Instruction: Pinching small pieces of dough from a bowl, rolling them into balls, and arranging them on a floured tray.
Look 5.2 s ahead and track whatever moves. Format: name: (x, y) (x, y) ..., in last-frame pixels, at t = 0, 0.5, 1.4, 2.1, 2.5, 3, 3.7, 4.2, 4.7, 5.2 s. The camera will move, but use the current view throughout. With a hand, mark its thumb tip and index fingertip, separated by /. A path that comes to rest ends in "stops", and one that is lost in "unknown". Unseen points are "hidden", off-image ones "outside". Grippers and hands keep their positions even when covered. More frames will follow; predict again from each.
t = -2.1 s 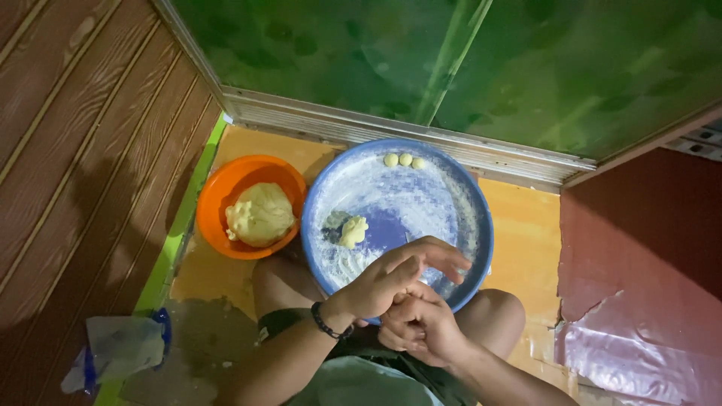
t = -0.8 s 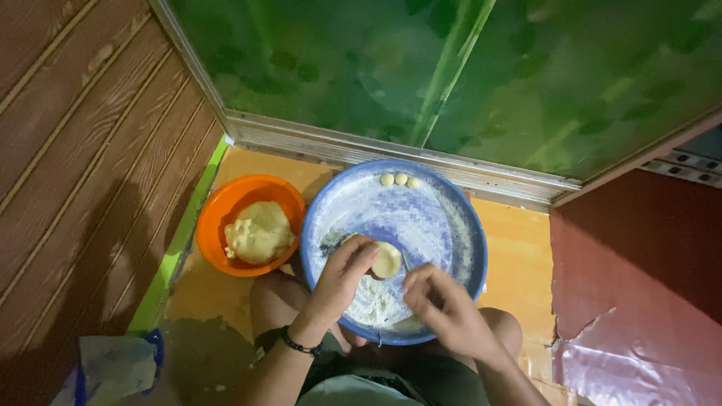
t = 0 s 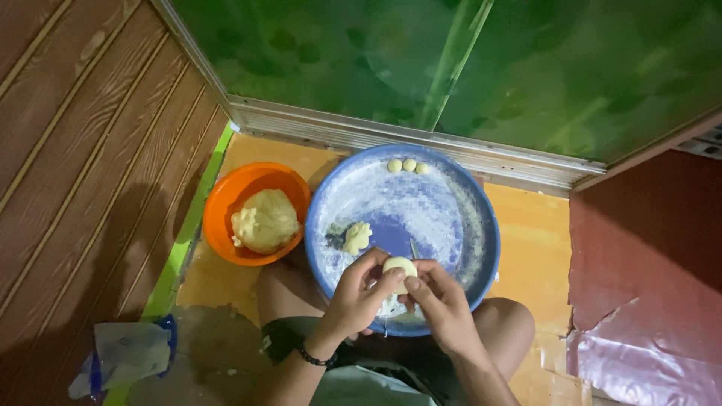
small pale yellow dough piece: (399, 273) (413, 294) (404, 286) (411, 292) (416, 306) (390, 255) (400, 270) (394, 242) (396, 285) (392, 295)
left hand: (399, 275)/(399, 274) (409, 301)/(409, 296) (398, 295)/(402, 293) (405, 309)/(409, 312) (386, 302)/(409, 304) (381, 285)/(398, 251) (348, 285)/(369, 287) (389, 292)/(382, 249) (376, 288)/(383, 287) (383, 283)/(383, 293)
right hand: (413, 281)/(405, 268) (423, 291)/(418, 282) (412, 299)/(406, 294) (423, 292)/(415, 290) (435, 335)/(426, 326) (411, 291)/(402, 252) (398, 314)/(396, 275) (415, 278)/(411, 243) (414, 310)/(403, 283) (406, 325)/(403, 290)

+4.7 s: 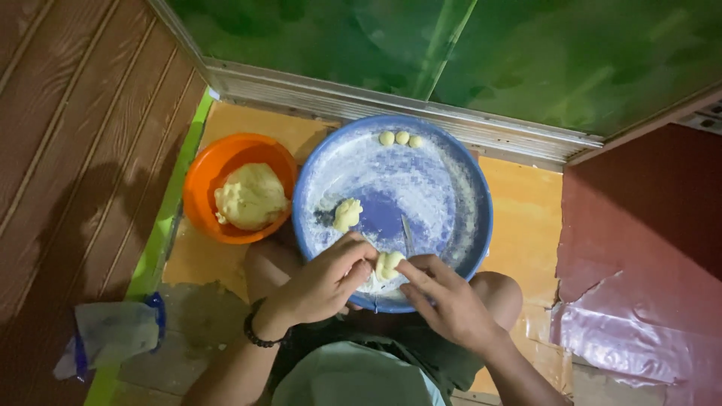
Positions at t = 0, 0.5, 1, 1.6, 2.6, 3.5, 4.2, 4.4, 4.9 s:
small pale yellow dough piece: (388, 265) (384, 275) (398, 280) (397, 269) (400, 263) (401, 269) (400, 272) (396, 269) (397, 265)
left hand: (366, 270)/(374, 268) (374, 264)/(375, 274) (392, 288)/(399, 265) (385, 276)/(391, 266) (389, 271)/(392, 254) (391, 273)/(395, 254) (395, 278)/(396, 260) (387, 274)/(393, 257) (388, 277)/(391, 243)
right hand: (407, 291)/(395, 263) (399, 305)/(396, 270) (399, 295)/(398, 272) (398, 283)/(406, 262) (415, 267)/(411, 254) (422, 272)/(412, 263) (409, 276)/(406, 262) (412, 269)/(404, 256) (417, 269)/(409, 258)

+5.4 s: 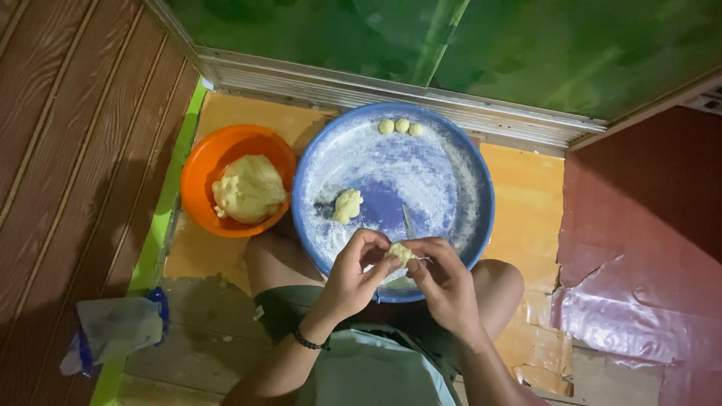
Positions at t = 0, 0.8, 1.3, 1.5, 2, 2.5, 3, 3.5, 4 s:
small pale yellow dough piece: (399, 254) (404, 254) (407, 254) (409, 262) (410, 259) (410, 258) (405, 250) (405, 255) (414, 254)
left hand: (397, 264)/(390, 245) (394, 254)/(400, 252) (396, 263)/(397, 244) (400, 268)/(406, 250) (404, 264)/(412, 244) (395, 268)/(400, 254) (401, 266)/(403, 230) (405, 266)/(401, 253) (404, 259)/(410, 263)
right hand: (413, 264)/(408, 246) (412, 265)/(414, 250) (424, 260)/(419, 246) (427, 258)/(430, 248) (423, 273)/(418, 253) (429, 261)/(429, 250) (424, 264)/(413, 247) (426, 263)/(419, 242) (425, 255)/(424, 243)

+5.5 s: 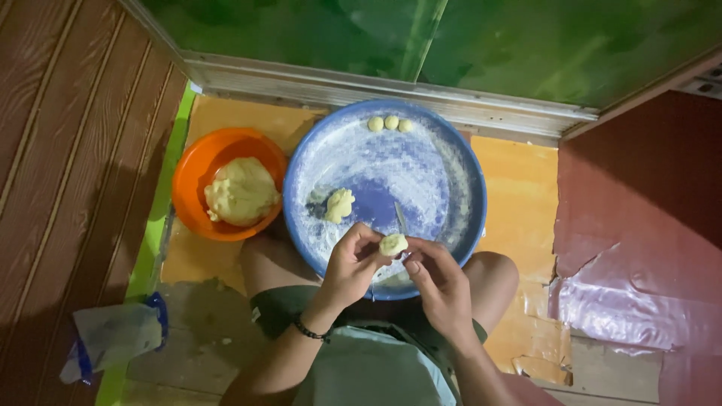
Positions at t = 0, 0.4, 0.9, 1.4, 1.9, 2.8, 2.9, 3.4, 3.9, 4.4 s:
small pale yellow dough piece: (393, 245) (395, 245) (399, 256) (398, 255) (395, 261) (403, 260) (405, 258) (397, 250) (397, 251) (405, 269)
left hand: (391, 259)/(383, 247) (388, 262)/(388, 247) (391, 256)/(397, 246) (385, 257)/(395, 252) (385, 264)/(390, 246) (400, 266)/(403, 241) (403, 271)/(404, 242) (393, 261)/(386, 246) (378, 249)/(390, 241) (384, 260)/(399, 254)
right hand: (411, 267)/(406, 246) (405, 260)/(405, 241) (406, 262)/(407, 250) (416, 255)/(407, 243) (411, 263)/(409, 241) (417, 254)/(421, 248) (418, 252)/(421, 246) (414, 265)/(409, 251) stops

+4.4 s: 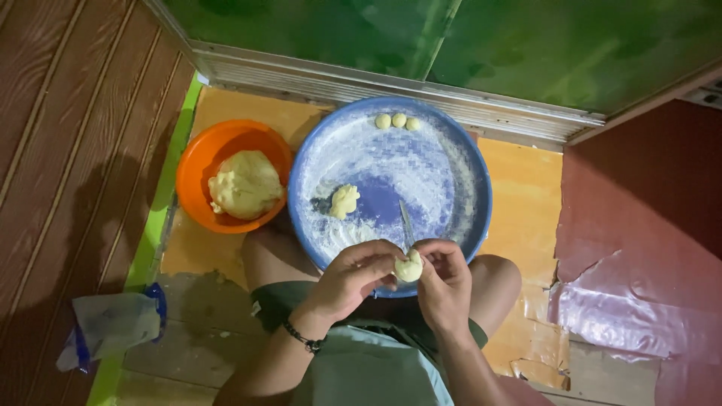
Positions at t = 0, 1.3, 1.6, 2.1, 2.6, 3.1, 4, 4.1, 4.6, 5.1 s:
small pale yellow dough piece: (408, 266) (412, 244) (411, 245) (411, 257) (410, 251) (412, 253) (407, 241) (407, 240) (399, 234) (407, 237)
left hand: (388, 257)/(403, 252) (395, 255)/(395, 236) (406, 258)/(401, 236) (394, 265)/(392, 248) (397, 261)/(398, 244) (397, 261)/(399, 246) (393, 252)/(394, 242) (395, 252)/(394, 242) (392, 251)/(391, 241) (405, 254)/(406, 244)

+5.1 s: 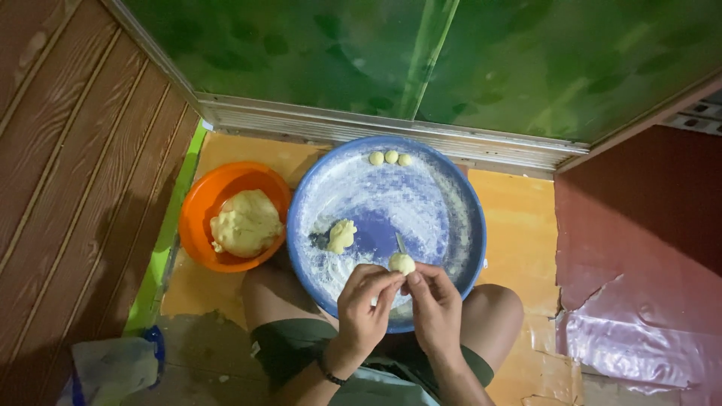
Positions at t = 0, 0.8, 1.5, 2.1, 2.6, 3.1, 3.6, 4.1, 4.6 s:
small pale yellow dough piece: (402, 265) (404, 271) (403, 286) (404, 287) (401, 283) (394, 285) (391, 278) (383, 278) (369, 283)
left hand: (400, 281)/(400, 272) (406, 285)/(411, 261) (402, 301)/(412, 274) (405, 304)/(409, 276) (401, 300)/(404, 273) (397, 304)/(404, 267) (397, 293)/(403, 266) (385, 278)/(399, 263) (375, 257)/(379, 255)
right hand: (414, 278)/(408, 268) (414, 290)/(417, 270) (419, 298)/(421, 278) (418, 298)/(417, 287) (416, 296)/(417, 286) (408, 294)/(416, 276) (416, 299)/(427, 266) (429, 304)/(434, 295) (428, 317)/(427, 321)

